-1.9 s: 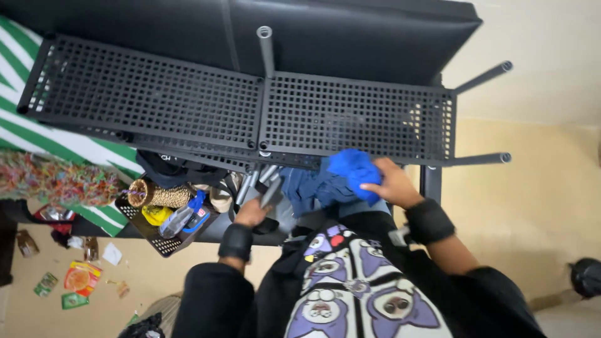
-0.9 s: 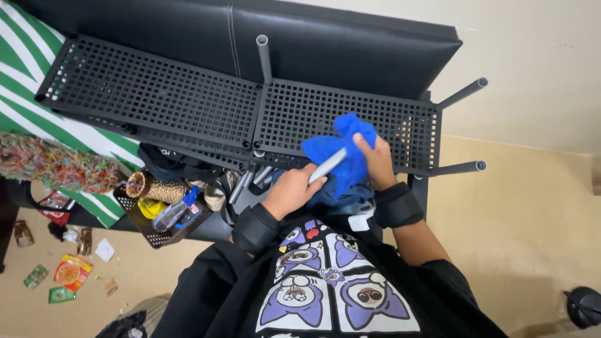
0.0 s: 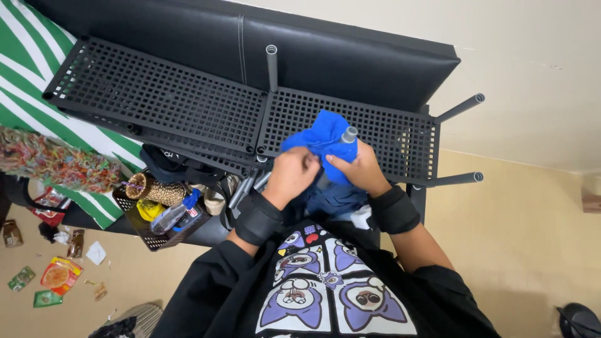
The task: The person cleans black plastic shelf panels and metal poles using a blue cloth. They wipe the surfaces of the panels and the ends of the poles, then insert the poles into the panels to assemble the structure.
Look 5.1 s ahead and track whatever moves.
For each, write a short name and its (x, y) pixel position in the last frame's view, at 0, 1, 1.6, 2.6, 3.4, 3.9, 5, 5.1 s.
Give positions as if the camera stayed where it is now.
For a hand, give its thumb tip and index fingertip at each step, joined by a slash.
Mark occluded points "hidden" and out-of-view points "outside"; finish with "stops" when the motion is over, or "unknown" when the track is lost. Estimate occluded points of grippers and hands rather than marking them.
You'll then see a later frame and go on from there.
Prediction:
blue cloth: (324, 143) (313, 153) (271, 140) (249, 139) (339, 139) (383, 162) (299, 92) (292, 110)
gray metal pole: (335, 147) (279, 139) (259, 150) (255, 157) (261, 146) stops
black perforated shelf panel: (160, 98) (160, 98) (160, 98) (160, 98) (155, 98) (153, 94) (248, 8) (283, 13)
left hand: (316, 159)/(311, 158) (245, 124)/(251, 125) (264, 161)/(259, 143) (266, 164)/(248, 147) (198, 130)/(181, 137) (193, 116)/(176, 116) (280, 143)/(238, 91) (296, 147)/(293, 111)
right hand: (329, 158)/(328, 143) (316, 163)/(318, 138) (288, 160)/(276, 136) (251, 151)/(258, 136) (343, 140)/(347, 129) (386, 169)/(390, 160) (292, 153)/(298, 102) (299, 173)/(290, 136)

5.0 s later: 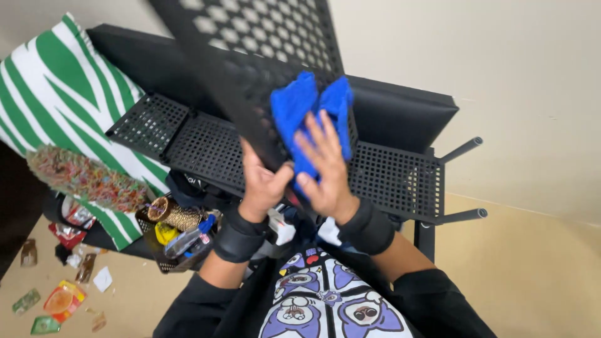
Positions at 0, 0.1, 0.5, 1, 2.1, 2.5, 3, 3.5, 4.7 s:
blue cloth: (308, 120) (302, 134) (395, 92) (394, 107) (390, 144) (384, 179) (527, 192) (546, 194) (522, 184)
black perforated shelf panel: (272, 56) (302, 61) (362, 82) (404, 66) (338, 84) (326, 116) (368, 109) (393, 140) (377, 155)
left hand: (289, 164)/(258, 117) (303, 169)/(302, 136) (330, 193)/(339, 175) (337, 200)/(347, 187) (336, 197)/(343, 165) (348, 197)/(357, 170) (296, 140)/(294, 126) (345, 155)/(345, 150) (330, 176)/(333, 174)
right hand: (299, 170)/(307, 128) (304, 188)/(298, 155) (365, 129)/(379, 99) (367, 163)/(373, 113) (373, 164)/(390, 139) (392, 162)/(373, 150) (528, 183)/(528, 182) (542, 191)/(541, 186) (514, 183)/(516, 182)

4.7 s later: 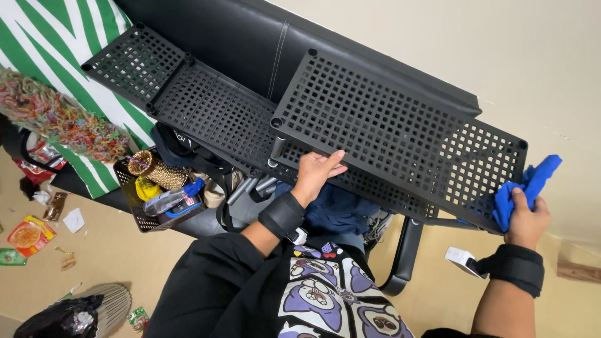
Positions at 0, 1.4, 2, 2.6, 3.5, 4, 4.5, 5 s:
blue cloth: (524, 192) (522, 197) (452, 248) (439, 229) (434, 235) (512, 233) (465, 185) (472, 172)
black perforated shelf panel: (394, 139) (394, 134) (388, 134) (391, 137) (384, 139) (384, 140) (372, 148) (373, 153)
left hand: (339, 154)/(342, 152) (343, 152)/(348, 166) (334, 148)/(339, 159) (333, 151)/(337, 161) (334, 154)/(337, 162) (330, 155)/(332, 165) (322, 162)/(324, 172) (310, 174)/(312, 180)
right hand: (517, 189)/(518, 188) (524, 198)/(523, 195) (468, 237)/(492, 220) (458, 220)/(479, 211) (478, 220)/(467, 217) (527, 201)/(534, 198) (476, 168)/(477, 165) (483, 156)/(485, 146)

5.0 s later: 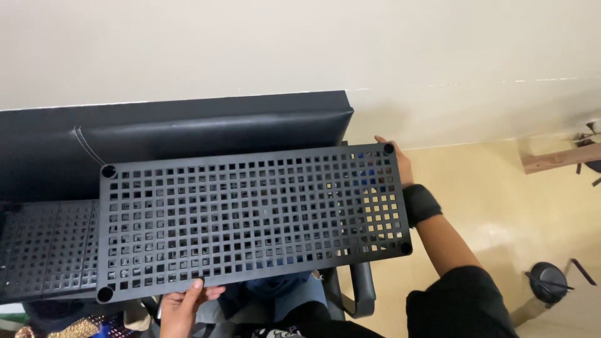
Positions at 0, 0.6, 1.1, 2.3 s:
blue cloth: (377, 175) (401, 185) (399, 179) (393, 194)
black perforated shelf panel: (255, 219) (255, 216) (254, 217) (267, 206)
left hand: (196, 282)/(207, 281) (199, 272)/(212, 271) (199, 276)/(215, 279) (125, 241)/(99, 213)
right hand: (379, 154)/(378, 137) (382, 147)/(385, 150) (381, 143)/(376, 153) (383, 196)/(400, 172)

